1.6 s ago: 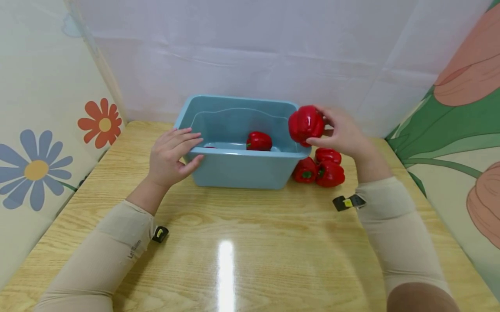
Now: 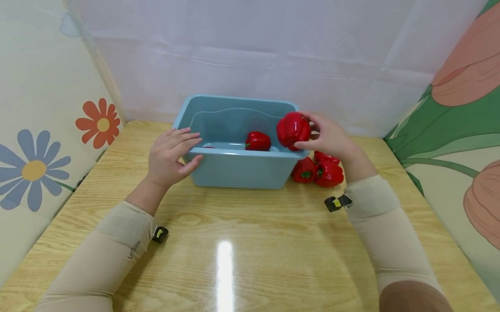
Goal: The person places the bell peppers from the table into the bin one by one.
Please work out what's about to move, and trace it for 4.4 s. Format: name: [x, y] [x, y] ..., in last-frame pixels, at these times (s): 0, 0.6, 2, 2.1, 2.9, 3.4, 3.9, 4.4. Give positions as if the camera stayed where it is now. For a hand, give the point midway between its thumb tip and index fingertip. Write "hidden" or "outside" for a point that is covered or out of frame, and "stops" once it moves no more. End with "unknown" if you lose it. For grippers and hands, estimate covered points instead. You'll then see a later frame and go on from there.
red bell pepper: [293, 131] [263, 147] hidden hidden hidden hidden hidden hidden
right hand: [286, 129] [286, 131] [296, 133] [298, 132] [313, 144] [320, 157] [320, 165] [318, 167]

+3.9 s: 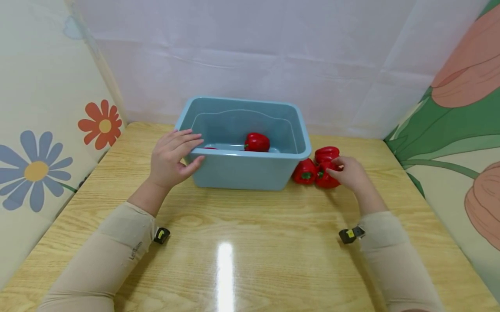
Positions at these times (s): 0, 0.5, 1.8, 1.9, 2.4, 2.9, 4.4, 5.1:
red bell pepper: [328, 176] [327, 175] [328, 177] [328, 177] [327, 177] [332, 169] [336, 134] [326, 124]
right hand: [321, 166] [318, 168] [323, 173] [323, 172] [324, 171] [328, 164] [335, 127] [325, 117]

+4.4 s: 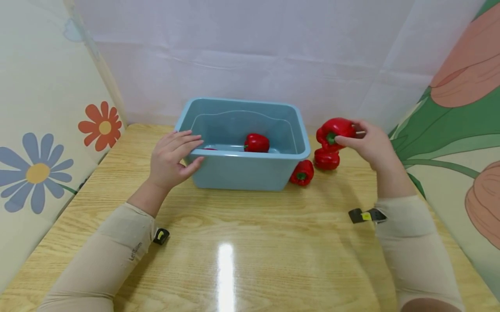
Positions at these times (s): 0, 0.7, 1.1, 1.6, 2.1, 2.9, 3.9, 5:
red bell pepper: [335, 134] [325, 125] [313, 124] [300, 126] [291, 130] [286, 133] hidden hidden
right hand: [334, 128] [325, 118] [312, 117] [296, 120] [286, 124] [281, 128] stops

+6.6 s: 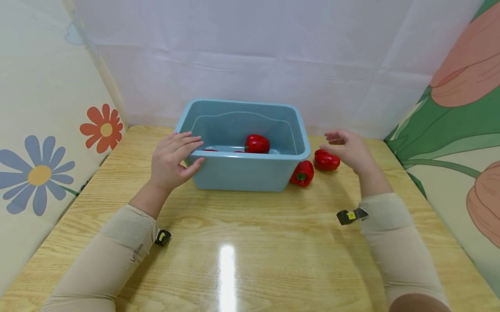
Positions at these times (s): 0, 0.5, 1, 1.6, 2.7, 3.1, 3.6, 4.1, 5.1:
red bell pepper: [302, 174] [302, 174] [302, 174] [302, 174] [302, 174] [303, 174] [305, 172] [312, 164] [323, 153]
right hand: [313, 141] [308, 152] [302, 160] [298, 164] [295, 166] [297, 166] [300, 163] [308, 157] [319, 147]

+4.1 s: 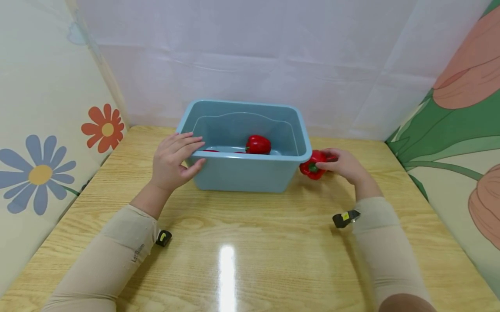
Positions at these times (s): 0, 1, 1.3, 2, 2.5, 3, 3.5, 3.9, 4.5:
red bell pepper: [313, 165] [324, 154] [327, 151] [331, 141] [329, 135] [326, 133] [311, 135] [302, 135] [294, 137]
right hand: [309, 158] [320, 148] [323, 146] [330, 135] [328, 128] [324, 126] [308, 128] [299, 129] [290, 130]

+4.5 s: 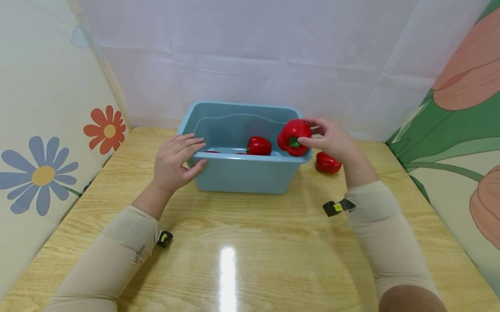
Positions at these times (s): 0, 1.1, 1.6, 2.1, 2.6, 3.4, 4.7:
red bell pepper: [295, 138] [283, 152] stops
right hand: [291, 131] [290, 133] [291, 133] [295, 131] [311, 128] [326, 143] [324, 158]

